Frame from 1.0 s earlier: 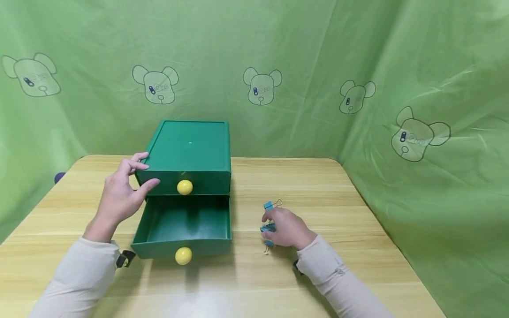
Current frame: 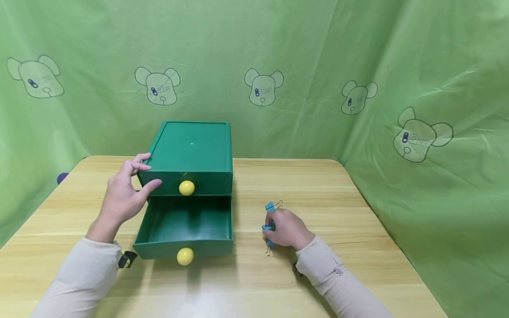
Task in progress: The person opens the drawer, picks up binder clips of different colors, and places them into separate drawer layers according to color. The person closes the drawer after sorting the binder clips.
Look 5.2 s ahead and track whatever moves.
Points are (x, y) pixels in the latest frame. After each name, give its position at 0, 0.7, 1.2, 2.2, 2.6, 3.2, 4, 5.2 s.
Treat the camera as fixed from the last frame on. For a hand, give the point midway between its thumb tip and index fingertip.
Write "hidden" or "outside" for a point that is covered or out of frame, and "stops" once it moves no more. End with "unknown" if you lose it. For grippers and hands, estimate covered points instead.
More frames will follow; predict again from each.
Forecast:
green plastic drawer unit with yellow knobs: (188, 185) (188, 185) (189, 182) (193, 175) (194, 173) stops
bunch of blue binder clips: (269, 228) (269, 220) (266, 212) (263, 199) (261, 195) (257, 191) (250, 190) (239, 186)
left hand: (168, 174) (169, 174) (170, 171) (175, 162) (176, 160) (178, 158) (182, 154) (182, 154)
right hand: (278, 229) (276, 221) (272, 212) (269, 201) (267, 196) (263, 193) (257, 190) (246, 187)

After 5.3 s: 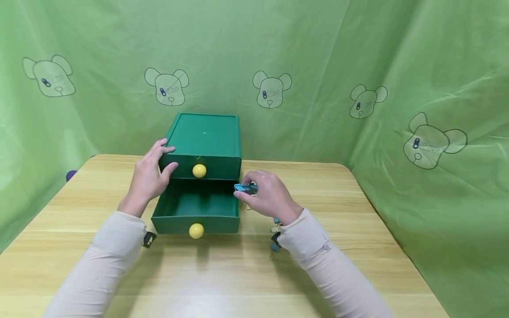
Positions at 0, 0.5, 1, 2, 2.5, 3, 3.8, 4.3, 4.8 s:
bunch of blue binder clips: (244, 188) (240, 188) (236, 188) (227, 190) (226, 190) (219, 209) stops
right hand: (252, 190) (248, 190) (244, 189) (236, 192) (235, 193) (236, 193) (256, 190) (268, 192) (277, 201)

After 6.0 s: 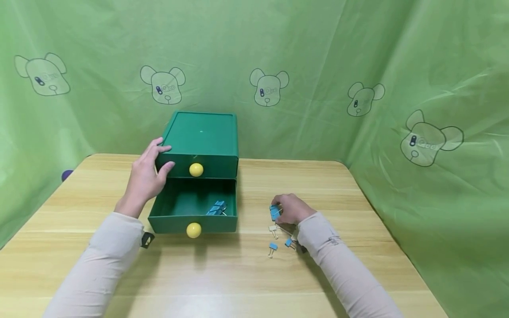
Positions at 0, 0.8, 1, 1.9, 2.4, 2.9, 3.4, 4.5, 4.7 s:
bunch of large blue binder clips: (275, 213) (274, 209) (275, 209) (270, 203) (265, 198) (259, 192) (253, 189) (239, 185) (237, 186)
right hand: (286, 211) (284, 207) (284, 207) (279, 202) (274, 197) (269, 192) (263, 189) (250, 187) (249, 186)

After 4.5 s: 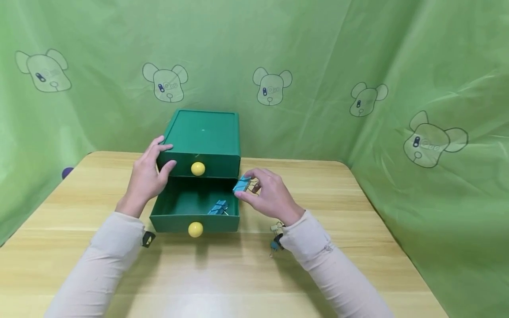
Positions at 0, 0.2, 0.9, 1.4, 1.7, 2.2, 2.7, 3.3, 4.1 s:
bunch of large blue binder clips: (242, 185) (239, 185) (231, 187) (226, 188) (224, 188) (220, 189) (215, 190) (212, 205) (212, 205)
right hand: (253, 186) (251, 186) (243, 188) (238, 189) (235, 189) (233, 190) (228, 190) (230, 189) (248, 195)

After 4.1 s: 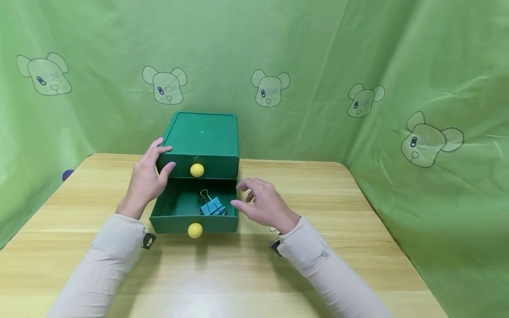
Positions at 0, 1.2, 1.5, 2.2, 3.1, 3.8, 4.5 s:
small blue binder clip: (273, 247) (273, 247) (273, 245) (274, 246) (271, 233) (269, 226) (268, 216)
right hand: (247, 196) (273, 232) (279, 245) (281, 250) (277, 234) (274, 222) (271, 213)

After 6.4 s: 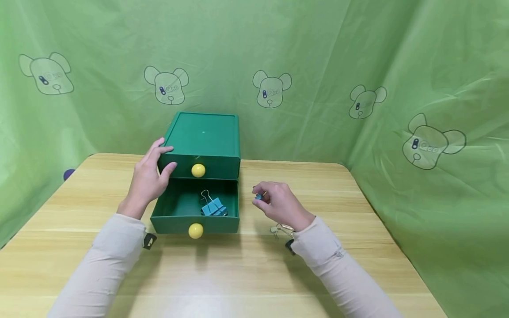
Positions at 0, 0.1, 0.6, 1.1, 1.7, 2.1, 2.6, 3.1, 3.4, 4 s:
small blue binder clip: (259, 197) (258, 196) (252, 195) (246, 194) (241, 193) (224, 203) stops
right hand: (264, 197) (263, 197) (259, 197) (253, 196) (247, 195) (245, 194) (251, 195) (264, 199) (271, 204) (288, 224)

